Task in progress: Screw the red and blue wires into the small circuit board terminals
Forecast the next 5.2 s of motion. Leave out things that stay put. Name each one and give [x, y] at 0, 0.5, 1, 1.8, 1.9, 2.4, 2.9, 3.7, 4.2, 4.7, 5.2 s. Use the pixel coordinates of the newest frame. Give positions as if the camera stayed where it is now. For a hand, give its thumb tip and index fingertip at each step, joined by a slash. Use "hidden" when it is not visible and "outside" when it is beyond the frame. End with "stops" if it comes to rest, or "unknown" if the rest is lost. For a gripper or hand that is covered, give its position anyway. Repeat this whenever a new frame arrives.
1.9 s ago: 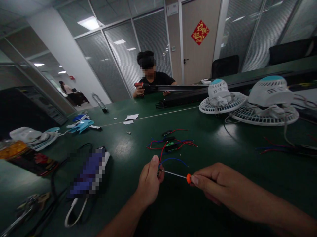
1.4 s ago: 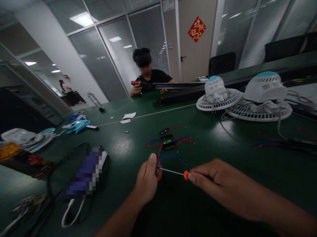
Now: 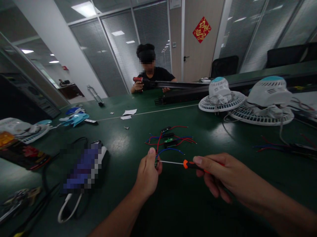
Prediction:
right hand: [158, 156]/[164, 177] [157, 157]/[166, 178] [156, 158]/[165, 178] [158, 160]/[165, 179] [158, 160]/[165, 178] [158, 160]/[165, 178] [158, 162]/[165, 178] [158, 163]/[164, 178] [158, 163]/[163, 178] stops

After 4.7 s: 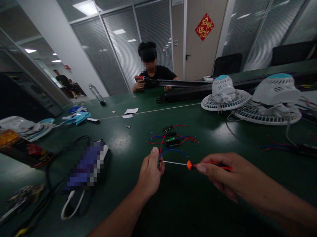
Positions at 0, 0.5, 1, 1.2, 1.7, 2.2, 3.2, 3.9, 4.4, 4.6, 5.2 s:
right hand: [161, 164]/[166, 178] [161, 165]/[165, 178] [161, 164]/[165, 177] [161, 164]/[165, 176] [162, 166]/[174, 188] [164, 163]/[171, 185] [162, 165]/[169, 184] [162, 166]/[169, 184] [162, 168]/[169, 184] [162, 167]/[167, 183] [165, 166]/[183, 196]

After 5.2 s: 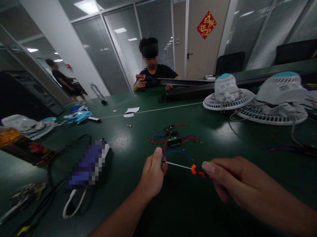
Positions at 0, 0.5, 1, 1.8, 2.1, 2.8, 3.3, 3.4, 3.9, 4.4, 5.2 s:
right hand: [168, 166]/[187, 197] [165, 166]/[183, 191] [165, 168]/[175, 187] [166, 168]/[170, 183] [166, 168]/[171, 183] [165, 168]/[169, 182] [168, 167]/[182, 197] [168, 169]/[182, 199] [165, 170]/[183, 195] [165, 171]/[182, 193] [164, 171]/[176, 192]

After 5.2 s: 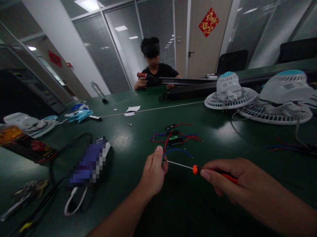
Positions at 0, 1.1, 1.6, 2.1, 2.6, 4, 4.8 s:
right hand: [166, 170]/[177, 191] [164, 169]/[167, 183] [168, 170]/[181, 197] [166, 170]/[181, 195] [167, 170]/[181, 194] [165, 170]/[175, 191] [168, 176]/[182, 203]

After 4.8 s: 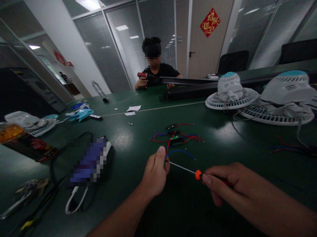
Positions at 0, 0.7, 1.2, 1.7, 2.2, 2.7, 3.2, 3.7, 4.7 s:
right hand: [169, 176]/[183, 204] [167, 177]/[184, 202] [167, 175]/[180, 200] [167, 176]/[181, 200] [168, 179]/[184, 201] [167, 179]/[180, 201] [170, 176]/[172, 191] [169, 178]/[174, 198] [169, 175]/[175, 197]

